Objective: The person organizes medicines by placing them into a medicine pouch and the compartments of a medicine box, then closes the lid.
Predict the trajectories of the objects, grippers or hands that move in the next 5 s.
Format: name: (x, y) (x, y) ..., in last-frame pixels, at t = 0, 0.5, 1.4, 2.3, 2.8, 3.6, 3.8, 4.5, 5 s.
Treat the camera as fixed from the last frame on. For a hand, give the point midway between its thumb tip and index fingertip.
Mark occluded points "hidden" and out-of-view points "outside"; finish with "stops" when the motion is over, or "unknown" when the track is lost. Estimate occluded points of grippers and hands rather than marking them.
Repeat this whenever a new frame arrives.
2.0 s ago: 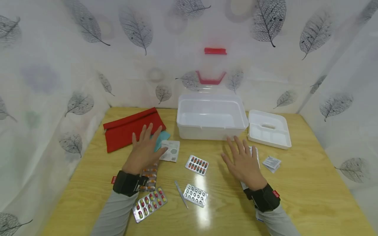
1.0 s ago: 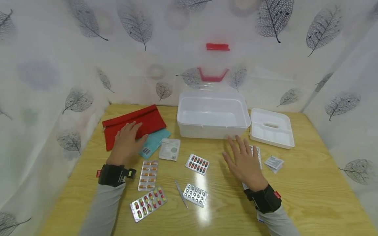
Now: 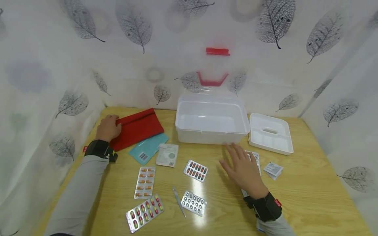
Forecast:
red zippered pouch: (132, 129) (133, 127) (130, 134) (131, 143) (135, 145) stops
left hand: (118, 120) (117, 121) (113, 124) (124, 135) stops
right hand: (222, 153) (222, 153) (225, 152) (223, 152) (222, 153) (200, 185) (191, 199) (188, 203) (190, 200)

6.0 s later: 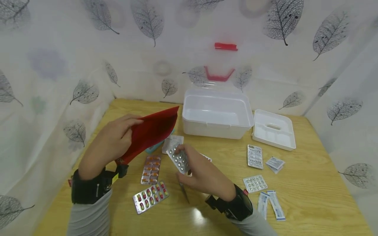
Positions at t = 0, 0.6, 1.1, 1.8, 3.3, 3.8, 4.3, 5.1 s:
red zippered pouch: (148, 132) (157, 138) (160, 139) (156, 140) (148, 134) (147, 134) (148, 134) (150, 135)
silver blister pack of round pills: (178, 159) (172, 149) (166, 148) (161, 148) (158, 138) (157, 138) (159, 139) (160, 141)
slim thermometer: (184, 191) (184, 191) (184, 191) (184, 191) (181, 186) (180, 185) (180, 175) (170, 156)
left hand: (137, 125) (148, 129) (150, 131) (145, 130) (134, 122) (133, 122) (133, 123) (136, 123)
right hand: (175, 163) (170, 149) (167, 148) (171, 149) (185, 190) (186, 188) (185, 180) (168, 151)

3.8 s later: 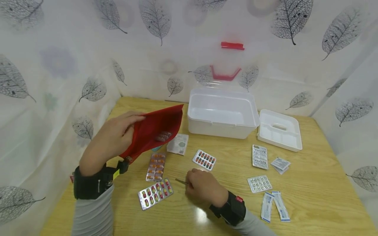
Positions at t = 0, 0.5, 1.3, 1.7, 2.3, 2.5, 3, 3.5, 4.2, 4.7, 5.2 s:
red zippered pouch: (153, 132) (154, 132) (156, 133) (157, 133) (160, 137) (160, 139) (160, 139) (160, 138) (159, 137) (160, 137) (162, 138)
silver blister pack of round pills: (163, 136) (164, 138) (166, 139) (166, 139) hidden hidden hidden (170, 144) (168, 143) (170, 144) (171, 145)
slim thermometer: (184, 183) (184, 174) (174, 154) (167, 151) hidden hidden hidden hidden hidden hidden hidden
blister pack of red-yellow capsules: (155, 194) (155, 194) (155, 194) (155, 194) (155, 194) (155, 194) (155, 194) (155, 194) (155, 197) (158, 198) (163, 181)
left hand: (139, 120) (140, 121) (142, 121) (143, 122) (149, 126) (149, 127) (149, 127) (146, 126) (144, 125) (146, 125) (149, 126)
right hand: (190, 186) (190, 178) (174, 149) (173, 146) (169, 142) (169, 142) (166, 149) (162, 182) (161, 193) (163, 197) (171, 180)

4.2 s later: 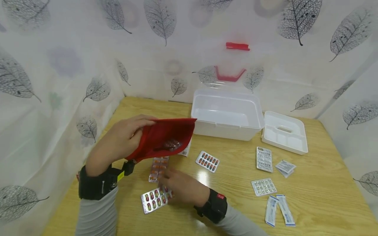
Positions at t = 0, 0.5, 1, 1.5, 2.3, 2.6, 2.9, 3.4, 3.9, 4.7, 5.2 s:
red zippered pouch: (162, 138) (164, 138) (165, 139) (168, 139) (169, 143) (168, 143) (168, 143) (165, 141) stops
silver blister pack of round pills: (172, 144) (174, 146) (175, 146) (177, 146) hidden hidden hidden (178, 150) stops
blister pack of red-yellow capsules: (158, 199) (161, 199) (167, 182) (177, 161) (169, 156) (168, 152) (169, 151) (167, 148) stops
blister pack of red-dark capsules: (207, 161) (207, 161) (207, 161) (207, 161) (207, 161) (207, 161) (207, 161) (207, 161) (207, 160) (206, 159) (204, 152)
left hand: (148, 125) (150, 126) (152, 127) (154, 128) (160, 132) (158, 132) (158, 131) (151, 128) stops
right hand: (164, 194) (166, 198) (175, 182) (187, 162) (177, 156) (180, 151) (182, 150) (197, 142) (210, 156) (212, 164) (207, 157)

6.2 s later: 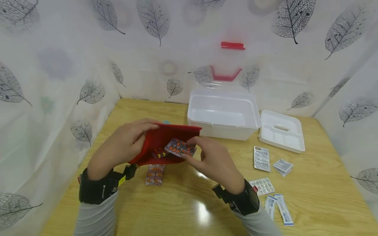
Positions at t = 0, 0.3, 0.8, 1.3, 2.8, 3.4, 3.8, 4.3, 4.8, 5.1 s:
red zippered pouch: (164, 143) (166, 145) (167, 148) (165, 145) (156, 138) (155, 138) (155, 139) (155, 140) (160, 145) (163, 149)
blister pack of red-dark capsules: (180, 148) (167, 154) (164, 157) (163, 155) (159, 145) (158, 146) (158, 147) (158, 148) hidden hidden
blister pack of orange capsules: (155, 174) (155, 174) (155, 174) (155, 174) (154, 178) (156, 178) (157, 178) (160, 179) (160, 155) (159, 159)
left hand: (154, 130) (158, 133) (158, 135) (155, 131) (138, 123) (137, 123) (137, 123) (139, 125) (147, 129) (151, 133)
right hand: (185, 153) (172, 155) (168, 153) (169, 153) (153, 184) (159, 184) (157, 180) (160, 177) (169, 158) (162, 163)

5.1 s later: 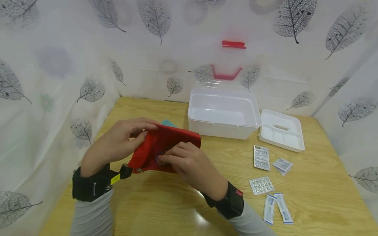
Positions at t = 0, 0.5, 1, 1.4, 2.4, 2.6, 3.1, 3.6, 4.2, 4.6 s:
red zippered pouch: (164, 148) (164, 149) (158, 142) (149, 135) (140, 125) (141, 127) (142, 130) (148, 136) (150, 138) (151, 138)
silver blister pack of round pills: hidden hidden hidden (171, 144) (164, 134) (164, 136) (165, 139) hidden hidden hidden
blister pack of red-yellow capsules: hidden hidden (165, 155) (160, 145) (154, 135) (153, 138) (155, 141) (157, 148) hidden hidden
blister pack of red-dark capsules: hidden hidden (164, 152) (158, 141) (152, 130) (151, 132) (153, 136) (155, 143) hidden hidden
blister pack of orange capsules: (160, 158) (161, 153) (161, 148) (156, 137) (149, 127) (149, 129) (150, 133) (153, 140) hidden hidden
white square sachet: (184, 153) (184, 153) (184, 153) (184, 153) (178, 149) (175, 153) (179, 157) (169, 149) (154, 145) (154, 143)
left hand: (152, 131) (152, 134) (144, 125) (129, 117) (116, 109) (118, 111) (122, 114) (130, 119) (135, 120) (134, 120)
right hand: (163, 162) (160, 162) (178, 145) (193, 135) (183, 153) (181, 155) (186, 157) (180, 152) (160, 150) (163, 148)

